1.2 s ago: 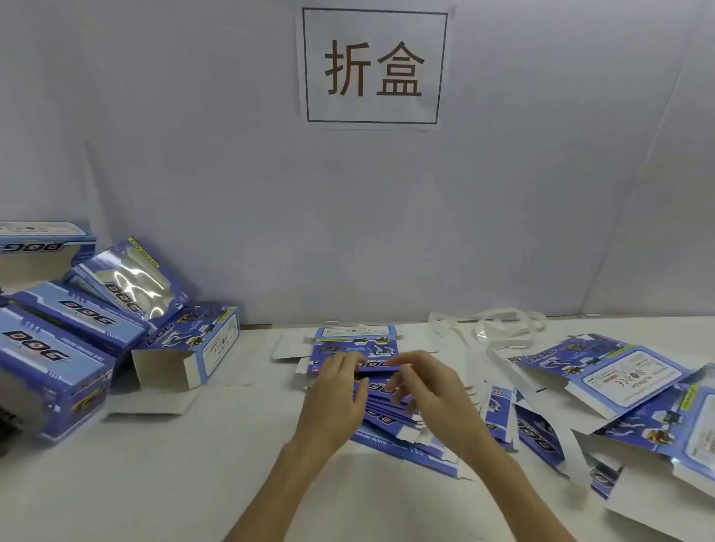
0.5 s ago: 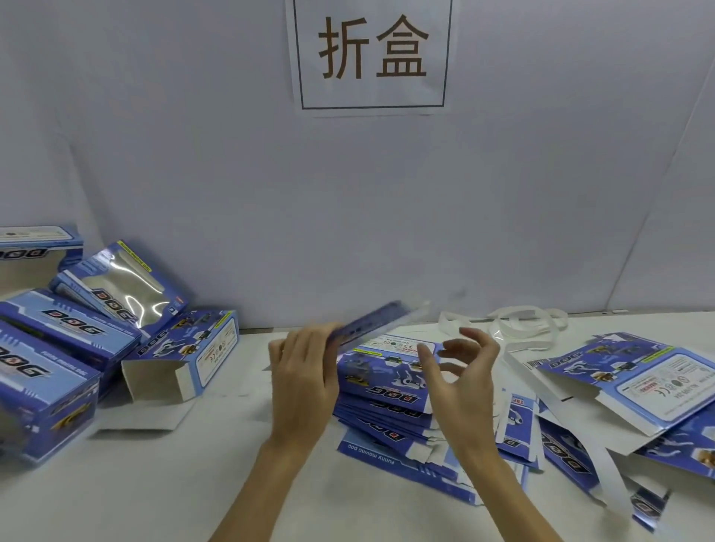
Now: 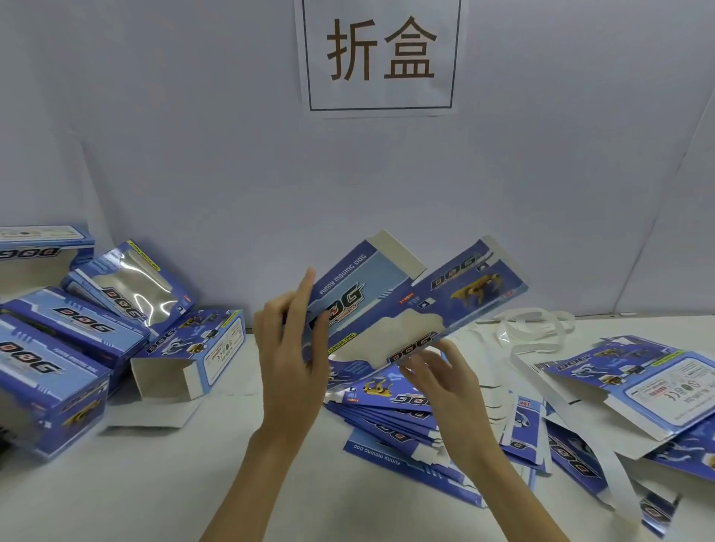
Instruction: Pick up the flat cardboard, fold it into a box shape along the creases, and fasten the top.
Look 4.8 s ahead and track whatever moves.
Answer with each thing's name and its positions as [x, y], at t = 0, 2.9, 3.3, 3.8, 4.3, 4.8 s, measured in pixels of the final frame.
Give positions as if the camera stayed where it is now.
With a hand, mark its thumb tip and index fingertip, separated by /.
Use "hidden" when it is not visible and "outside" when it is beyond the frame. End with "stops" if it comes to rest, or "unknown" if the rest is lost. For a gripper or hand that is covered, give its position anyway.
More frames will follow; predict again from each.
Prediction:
blue DOG toy box: [385, 318] [350, 276] [334, 338] [368, 319] [330, 367] [342, 333]
left hand: [324, 314]/[301, 274] [356, 332]/[303, 297] [314, 329]/[323, 345] [331, 341]/[251, 303] [362, 384]/[366, 327] [363, 333]/[311, 289]
right hand: [417, 357]/[413, 344] [399, 365]/[413, 322] [389, 377]/[387, 373] [419, 362]/[416, 345] [392, 396]/[376, 361] [391, 348]/[410, 294]

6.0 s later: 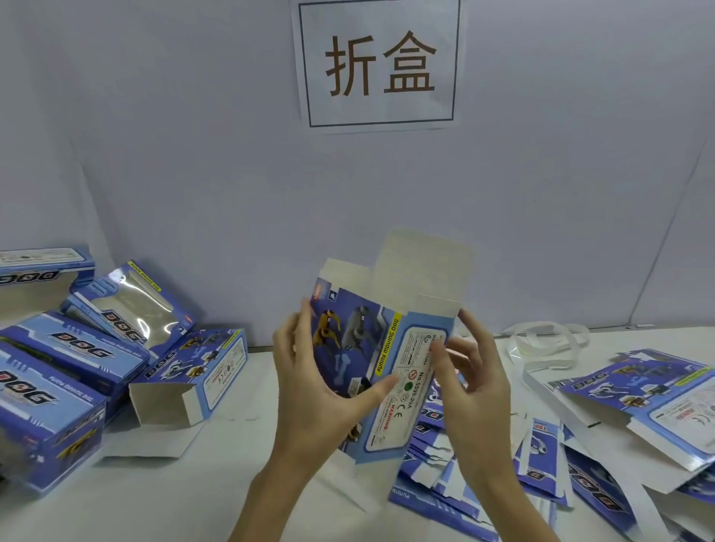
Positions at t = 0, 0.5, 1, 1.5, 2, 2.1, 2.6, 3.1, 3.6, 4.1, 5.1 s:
blue DOG toy box: [378, 369] [395, 378] [382, 391] [373, 402] [369, 406] [367, 410] [369, 416] [372, 418] [371, 413] [365, 408] [365, 419]
left hand: [394, 375]/[313, 297] [362, 348]/[332, 294] [353, 350]/[324, 299] [335, 332]/[335, 330] [333, 328]/[328, 313] [335, 324]/[326, 311] [338, 331]/[328, 325] [331, 324]/[345, 317] [342, 342]/[334, 324] [348, 340]/[351, 322] [341, 318]/[346, 314]
right hand: [440, 344]/[457, 306] [424, 329]/[432, 294] [415, 338]/[417, 303] [438, 343]/[415, 326] [438, 332]/[423, 285] [429, 346]/[424, 287] [396, 367]/[423, 296] [412, 362]/[420, 338] [409, 352]/[418, 314] [450, 342]/[409, 317] [425, 323]/[406, 318]

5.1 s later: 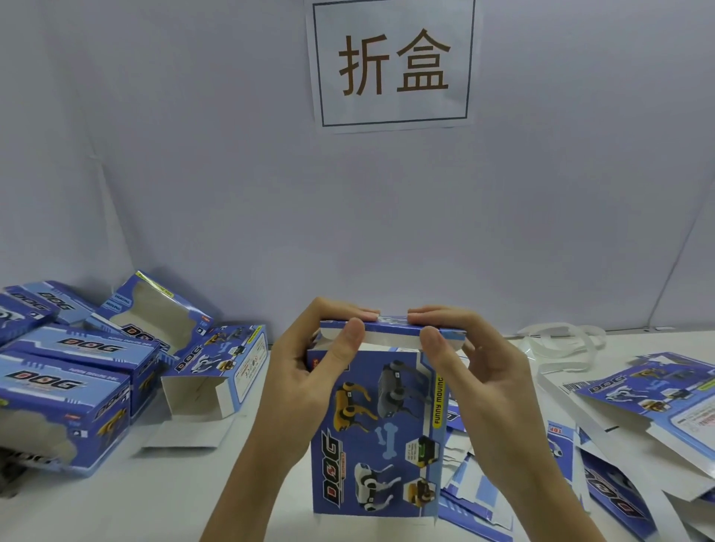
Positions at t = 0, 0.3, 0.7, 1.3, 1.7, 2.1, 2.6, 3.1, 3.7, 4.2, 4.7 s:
blue DOG toy box: [380, 416] [378, 416] [380, 417] [380, 416] [377, 418] [376, 417] [399, 415] [391, 416] [390, 415] [400, 413] [397, 411]
left hand: [356, 315]/[360, 312] [370, 325]/[365, 320] [374, 325]/[369, 323] [357, 315]/[369, 317] [372, 327]/[371, 324] [336, 303]/[374, 319] [404, 366]/[368, 310] [357, 321]/[358, 307] [372, 329]/[362, 320] [402, 355]/[388, 328] [393, 347]/[383, 329]
right hand: [441, 321]/[421, 316] [422, 328]/[411, 322] [423, 335]/[407, 326] [447, 324]/[412, 324] [429, 333]/[407, 327] [453, 329]/[411, 323] [473, 314]/[436, 307] [453, 335]/[428, 320] [464, 337]/[439, 310] [463, 342]/[468, 310] [455, 346]/[443, 308]

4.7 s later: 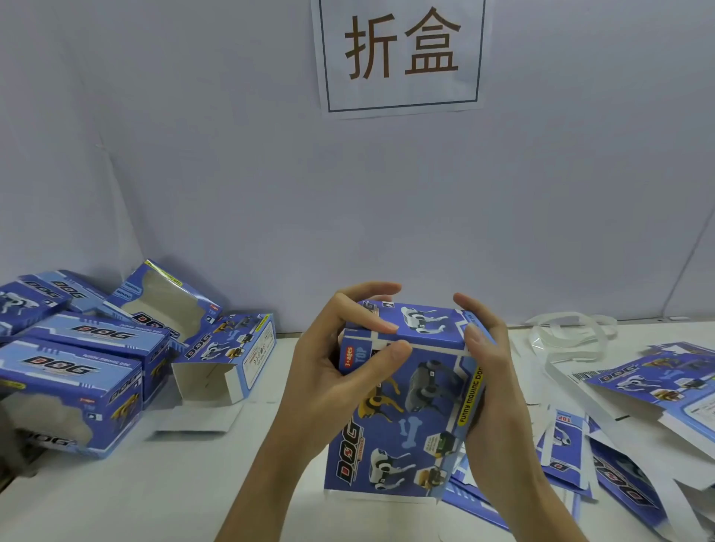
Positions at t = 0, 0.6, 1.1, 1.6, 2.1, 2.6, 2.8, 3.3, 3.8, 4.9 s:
blue DOG toy box: [404, 397] [404, 393] [403, 391] [402, 389] [397, 383] [343, 348] [360, 361] [374, 366] [378, 367] [403, 420]
left hand: [400, 332]/[390, 314] [401, 343]/[401, 326] unknown

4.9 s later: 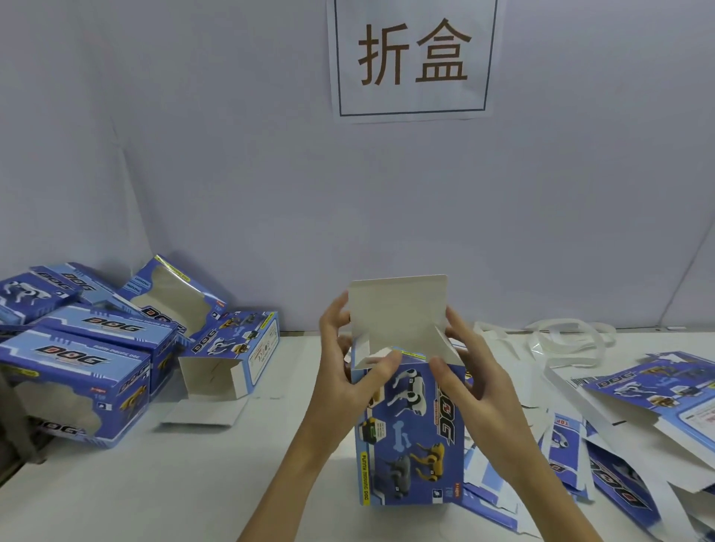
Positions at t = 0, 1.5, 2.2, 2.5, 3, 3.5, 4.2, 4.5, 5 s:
blue DOG toy box: [409, 416] [421, 426] [422, 431] [421, 424] [421, 427] [388, 400] [368, 352] [378, 341] [388, 343]
left hand: [393, 346]/[349, 293] [405, 343]/[386, 312] [380, 354]/[383, 327] [373, 337]/[380, 355] [355, 335]/[386, 342] [301, 313]/[309, 297] [325, 333]/[347, 344] [360, 346]/[345, 328] [352, 338]/[345, 313]
right hand: [440, 363]/[453, 308] [446, 367]/[441, 330] [452, 367]/[445, 330] [455, 358]/[442, 340] [497, 338]/[442, 340] [412, 405]/[413, 359] [402, 387]/[402, 361] [414, 378]/[419, 348] [433, 370]/[428, 352]

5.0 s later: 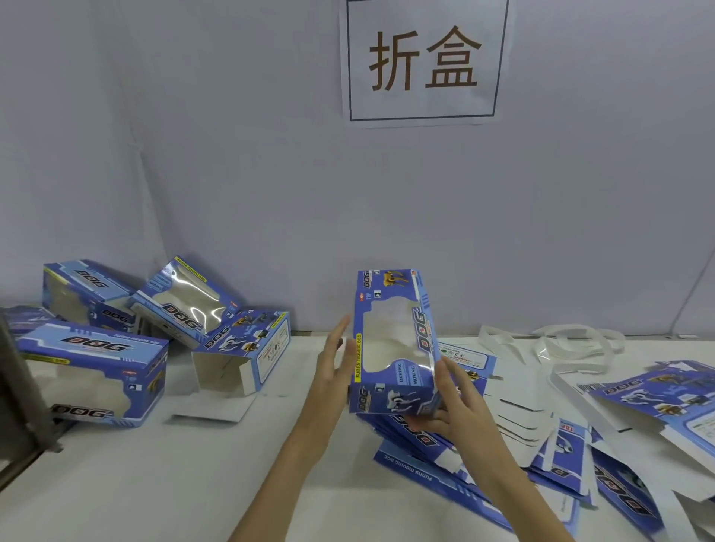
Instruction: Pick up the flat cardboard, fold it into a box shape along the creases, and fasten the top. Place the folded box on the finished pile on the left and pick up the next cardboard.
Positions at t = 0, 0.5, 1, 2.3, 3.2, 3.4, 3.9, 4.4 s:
blue DOG toy box: [393, 344] [392, 340] [277, 277] [221, 290] stops
blue DOG toy box: [456, 380] [456, 380] [456, 380] [399, 309] [398, 349] [403, 355] [425, 345] [409, 346]
left hand: [358, 339]/[352, 314] [374, 384]/[364, 342] [315, 367]/[341, 390] [357, 373]/[350, 364] [361, 371]/[322, 342] [388, 394]/[330, 332] [409, 397]/[386, 341] [416, 389]/[391, 368]
right hand: [438, 372]/[433, 355] [430, 375]/[434, 348] [315, 328]/[331, 312] [435, 334]/[429, 333] [432, 380]/[428, 363] [433, 377]/[424, 366] [436, 367]/[417, 352] [421, 371]/[425, 359]

